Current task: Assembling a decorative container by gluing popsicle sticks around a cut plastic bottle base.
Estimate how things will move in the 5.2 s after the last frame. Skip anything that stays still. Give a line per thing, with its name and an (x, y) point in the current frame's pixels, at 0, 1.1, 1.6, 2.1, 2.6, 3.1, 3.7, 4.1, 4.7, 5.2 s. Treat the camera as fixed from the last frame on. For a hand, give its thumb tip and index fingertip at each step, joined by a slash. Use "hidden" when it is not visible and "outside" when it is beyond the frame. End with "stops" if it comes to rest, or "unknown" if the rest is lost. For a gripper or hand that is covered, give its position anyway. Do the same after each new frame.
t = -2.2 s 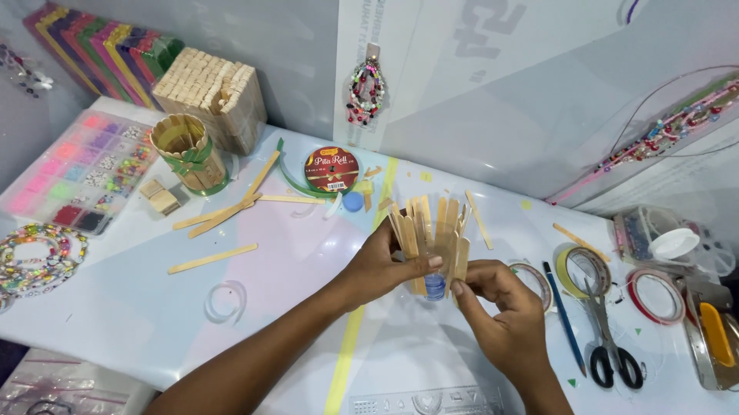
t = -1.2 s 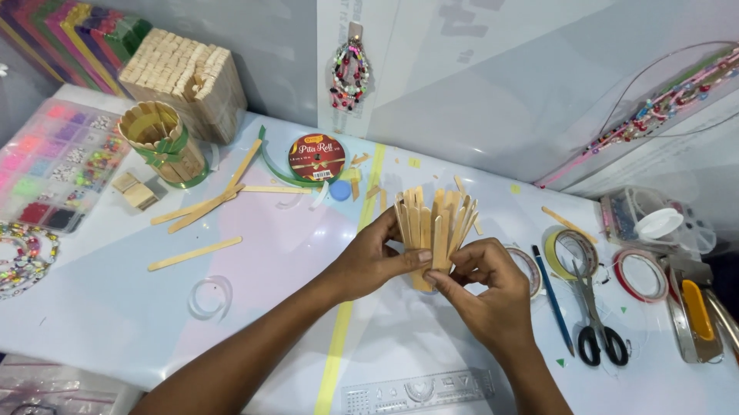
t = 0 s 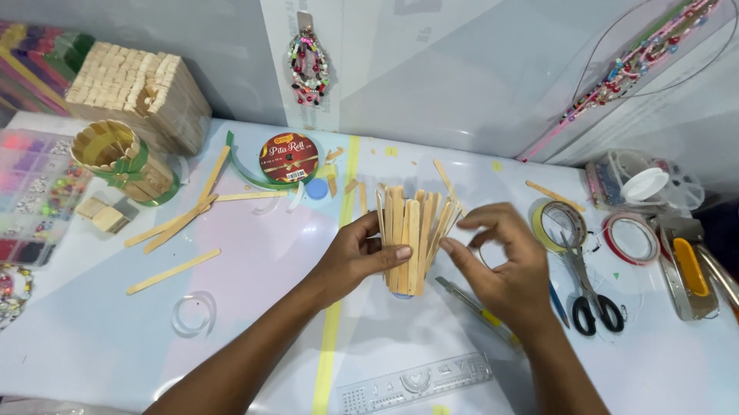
popsicle-stick-wrapped plastic bottle: (412, 239) (407, 241) (402, 241) (404, 242) (401, 239) (405, 239) (418, 236) (410, 249) (404, 263) (404, 268)
left hand: (415, 253)/(412, 223) (410, 247)/(411, 220) (412, 251)/(410, 224) (412, 257)/(411, 229) (408, 255)/(406, 229) (410, 256)/(410, 229) (412, 277)/(408, 218) (441, 315)/(400, 193) (431, 309)/(415, 214) (439, 313)/(425, 230)
right hand: (446, 241)/(464, 223) (408, 208)/(413, 207) (407, 209)/(408, 201) (418, 215)/(417, 213) (433, 228)/(454, 162) (415, 247)/(436, 182) (400, 287)/(398, 237) (389, 296)/(386, 248) (383, 305)/(381, 251) (377, 310)/(376, 250)

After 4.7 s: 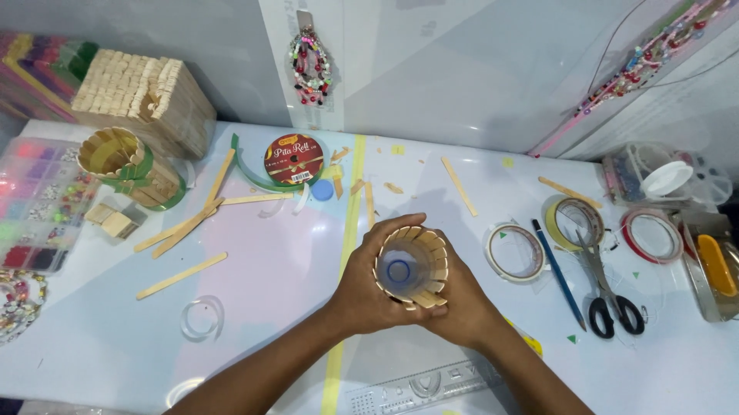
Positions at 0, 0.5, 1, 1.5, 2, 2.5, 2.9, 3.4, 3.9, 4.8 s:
popsicle-stick-wrapped plastic bottle: (411, 266) (411, 271) (408, 265) (404, 258) (405, 259) (389, 257) (393, 261) (387, 256) (386, 251) (390, 263)
left hand: (439, 313)/(422, 215) (447, 319)/(432, 232) (441, 310)/(428, 229) (435, 307)/(415, 213) (434, 309)/(411, 203) (417, 282)/(398, 187) (428, 290)/(403, 192) (417, 283)/(396, 191) (419, 274)/(391, 187) (418, 294)/(410, 199)
right hand: (390, 309)/(387, 253) (385, 314)/(383, 252) (378, 314)/(379, 247) (384, 311)/(387, 241) (375, 315)/(382, 240) (438, 265)/(441, 228) (417, 273)/(419, 243) (390, 263)/(393, 260) (418, 241)/(433, 194) (414, 262)/(410, 261)

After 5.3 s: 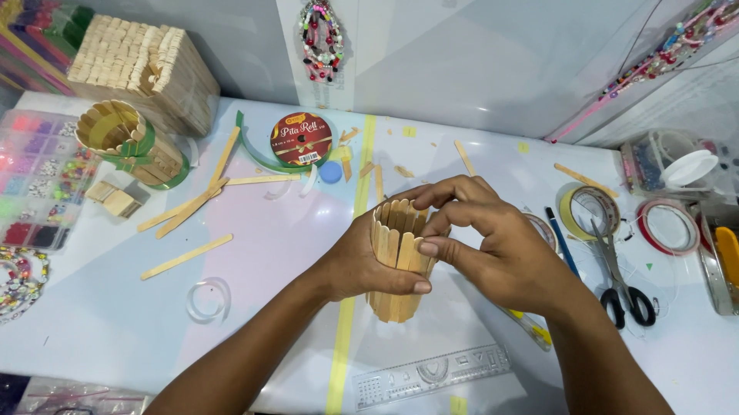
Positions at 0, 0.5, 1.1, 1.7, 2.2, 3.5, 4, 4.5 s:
popsicle-stick-wrapped plastic bottle: (401, 256) (398, 257) (383, 244) (383, 241) (386, 240) (387, 243) (392, 251) (399, 234)
left hand: (427, 285)/(436, 196) (421, 277)/(441, 189) (390, 243)/(411, 173) (395, 246)/(408, 168) (399, 267)/(407, 163) (398, 283)/(406, 164) (406, 285)/(422, 173) (426, 260)/(400, 169)
right hand: (422, 243)/(429, 254) (414, 228)/(415, 234) (410, 280)/(424, 190) (393, 303)/(410, 195) (397, 314)/(431, 196) (412, 262)/(442, 196) (407, 260)/(425, 199) (425, 231)/(397, 203)

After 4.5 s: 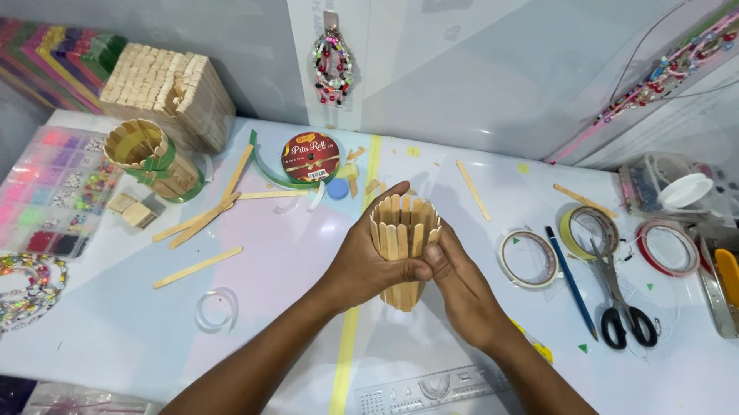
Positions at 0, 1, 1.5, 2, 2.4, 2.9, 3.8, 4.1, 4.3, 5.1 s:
popsicle-stick-wrapped plastic bottle: (404, 247) (402, 248) (406, 270) (411, 274) (412, 273) (418, 260) (396, 218) stops
left hand: (430, 271)/(405, 186) (384, 196)/(379, 180) (400, 212)/(403, 194) (433, 267)/(414, 206) (426, 267)/(420, 208) (402, 260)/(401, 194) (403, 235)/(347, 162) (405, 236)/(349, 162) (403, 238)/(351, 160) (403, 230)/(346, 165)
right hand: (429, 243)/(402, 217) (432, 240)/(440, 200) (440, 254)/(455, 198) (445, 257)/(439, 222) (450, 257)/(441, 226) (454, 236)/(467, 193) (424, 269)/(425, 227) (432, 268)/(434, 222) (438, 257)/(444, 223) (435, 253)/(438, 223)

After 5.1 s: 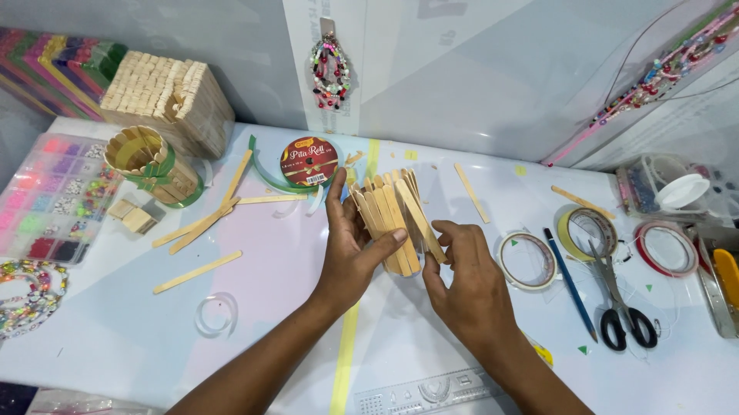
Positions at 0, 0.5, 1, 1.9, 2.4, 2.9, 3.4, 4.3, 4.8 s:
left hand: (400, 233)/(343, 169) (396, 233)/(343, 169) (401, 236)/(348, 166) (388, 232)/(346, 166) (398, 234)/(350, 164) (402, 238)/(348, 170) (398, 237)/(345, 169) (375, 222)/(343, 164) (384, 227)/(342, 164)
right hand: (433, 256)/(435, 226) (438, 245)/(438, 243) (451, 236)/(445, 235) (476, 225)/(472, 221) (443, 252)/(447, 245) (417, 261)/(426, 259) (406, 262)/(416, 260) (413, 265)/(412, 247) (403, 266)/(410, 246)

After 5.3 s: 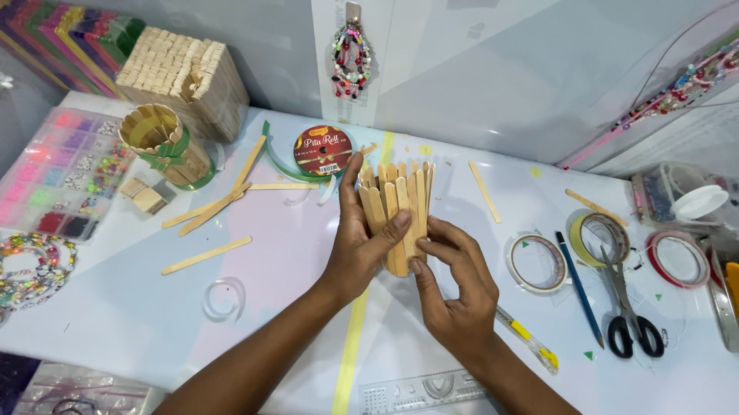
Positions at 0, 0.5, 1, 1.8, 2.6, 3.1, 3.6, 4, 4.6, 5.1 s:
popsicle-stick-wrapped plastic bottle: (397, 218) (411, 237) (415, 248) (415, 250) (412, 249) stops
left hand: (403, 214)/(362, 155) (423, 222)/(390, 177) (424, 228)/(398, 182) (425, 225)/(403, 185) (422, 221)/(401, 184) (419, 219)/(399, 184) (421, 218)/(399, 184) (435, 246)/(399, 188) (424, 219)/(399, 185) (430, 231)/(396, 185)
right hand: (416, 260)/(422, 241) (457, 217)/(461, 185) (436, 208)/(434, 216) (434, 221)/(433, 227) (431, 216)/(428, 223) (428, 216)/(425, 223) (426, 212)/(423, 218) stops

